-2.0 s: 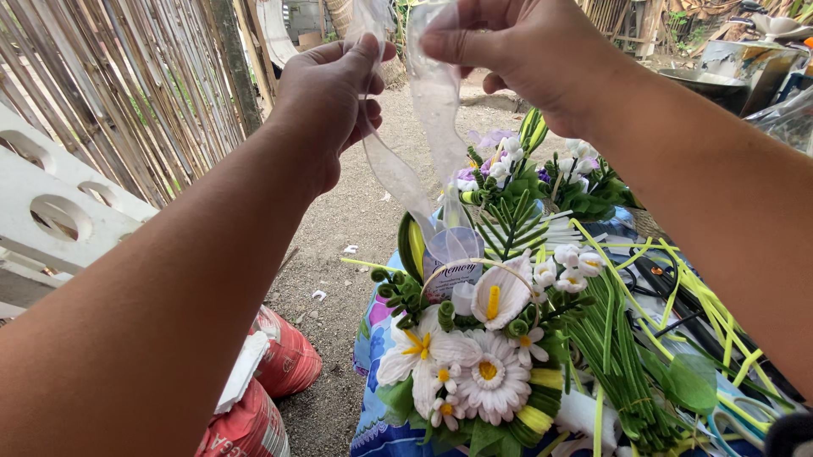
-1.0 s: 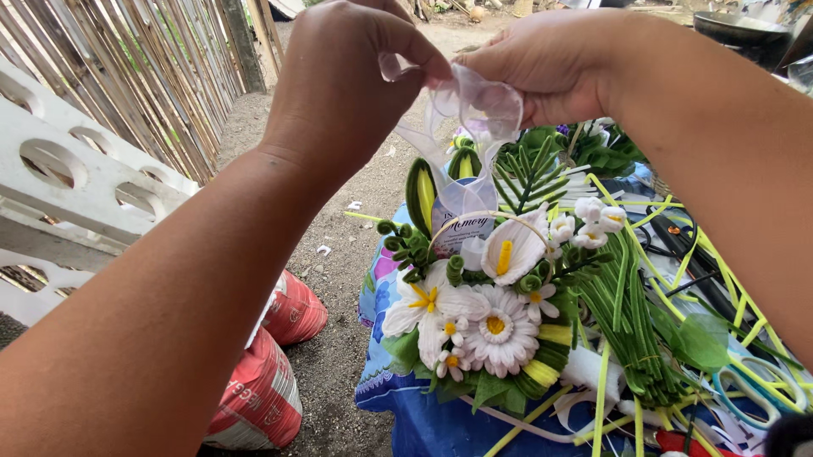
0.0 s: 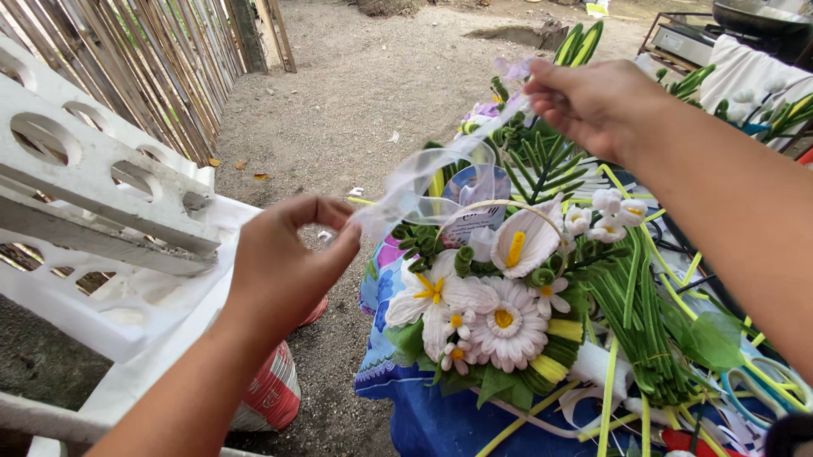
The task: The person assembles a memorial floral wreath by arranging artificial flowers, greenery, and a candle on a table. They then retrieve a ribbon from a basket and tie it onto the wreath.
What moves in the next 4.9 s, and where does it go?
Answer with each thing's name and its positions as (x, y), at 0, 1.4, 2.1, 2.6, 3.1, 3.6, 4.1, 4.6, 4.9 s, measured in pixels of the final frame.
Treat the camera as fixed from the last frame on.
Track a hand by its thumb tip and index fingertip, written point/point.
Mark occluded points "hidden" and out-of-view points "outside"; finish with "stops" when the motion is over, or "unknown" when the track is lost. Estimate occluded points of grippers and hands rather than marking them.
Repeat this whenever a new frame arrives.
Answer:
sheer white ribbon: (432, 171) (471, 207) (464, 205) (466, 208) (462, 211) (469, 207) (467, 216) (482, 209) (476, 209)
left hand: (357, 232)/(345, 237) (458, 225)/(440, 227) (430, 267)/(425, 269) (425, 288)/(419, 291) (414, 291)/(408, 290) (410, 241)/(417, 257) (415, 237)/(420, 249) (475, 218)/(460, 223) (471, 221)/(462, 228)
right hand: (536, 68)/(535, 88) (512, 195)/(509, 184) (500, 151)/(525, 144) (507, 136)/(535, 134) (507, 126)/(531, 120) (572, 152)/(605, 165) (595, 267)/(625, 277) (531, 201)/(526, 191) (537, 199)/(530, 183)

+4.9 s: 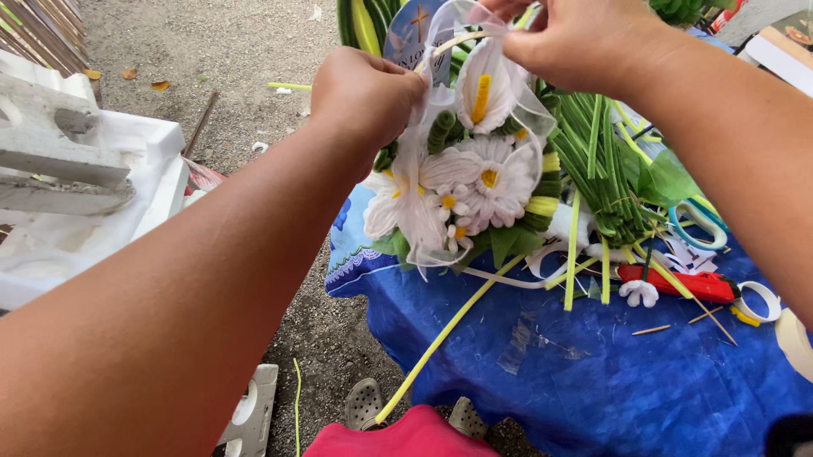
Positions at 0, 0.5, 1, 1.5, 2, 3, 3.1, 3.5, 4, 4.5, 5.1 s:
sheer white ribbon: (428, 63) (433, 76) (419, 77) (432, 86) (425, 99) (420, 95) (420, 98) (428, 86) (425, 68) (424, 66) (427, 62)
left hand: (424, 80)/(414, 92) (426, 73)/(408, 91) (411, 115)/(399, 101) (395, 111)/(379, 99) (418, 142)/(405, 127) (414, 89)/(419, 123) (418, 81)/(419, 91) (414, 46)/(394, 84) (374, 81)/(375, 82) (387, 126)/(404, 146) outside/(368, 25)
right hand: (500, 38)/(489, 19) (431, 30)/(438, 31) (442, 11)/outside (409, 99)/(464, 87) (413, 87)/(456, 94) (434, 83)/(425, 91) (434, 73)/(427, 86) (449, 120)/(435, 125) (510, 38)/(527, 27) (560, 1)/(546, 38) outside

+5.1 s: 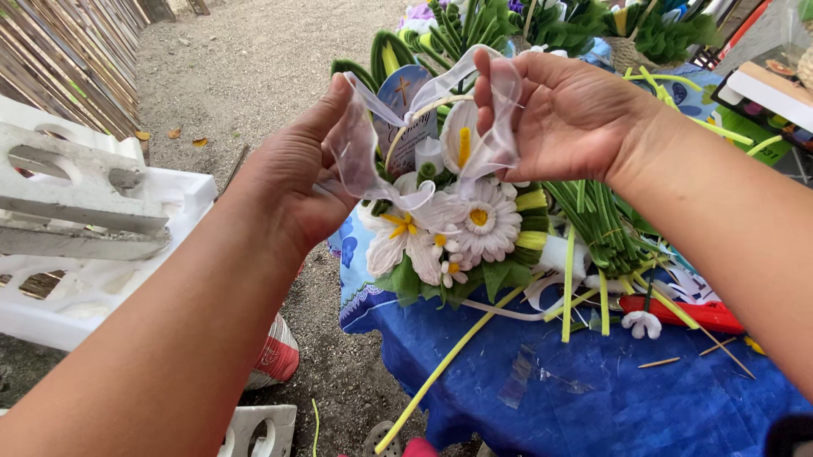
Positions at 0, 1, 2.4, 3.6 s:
sheer white ribbon: (406, 122) (410, 113) (407, 122) (426, 146)
left hand: (337, 74)/(357, 96) (341, 46)/(365, 58) (383, 122)/(374, 19) (408, 139)/(383, 126)
right hand: (503, 63)/(484, 59) (474, 55)/(500, 47) (417, 114)/(417, 110) (442, 115)/(417, 131)

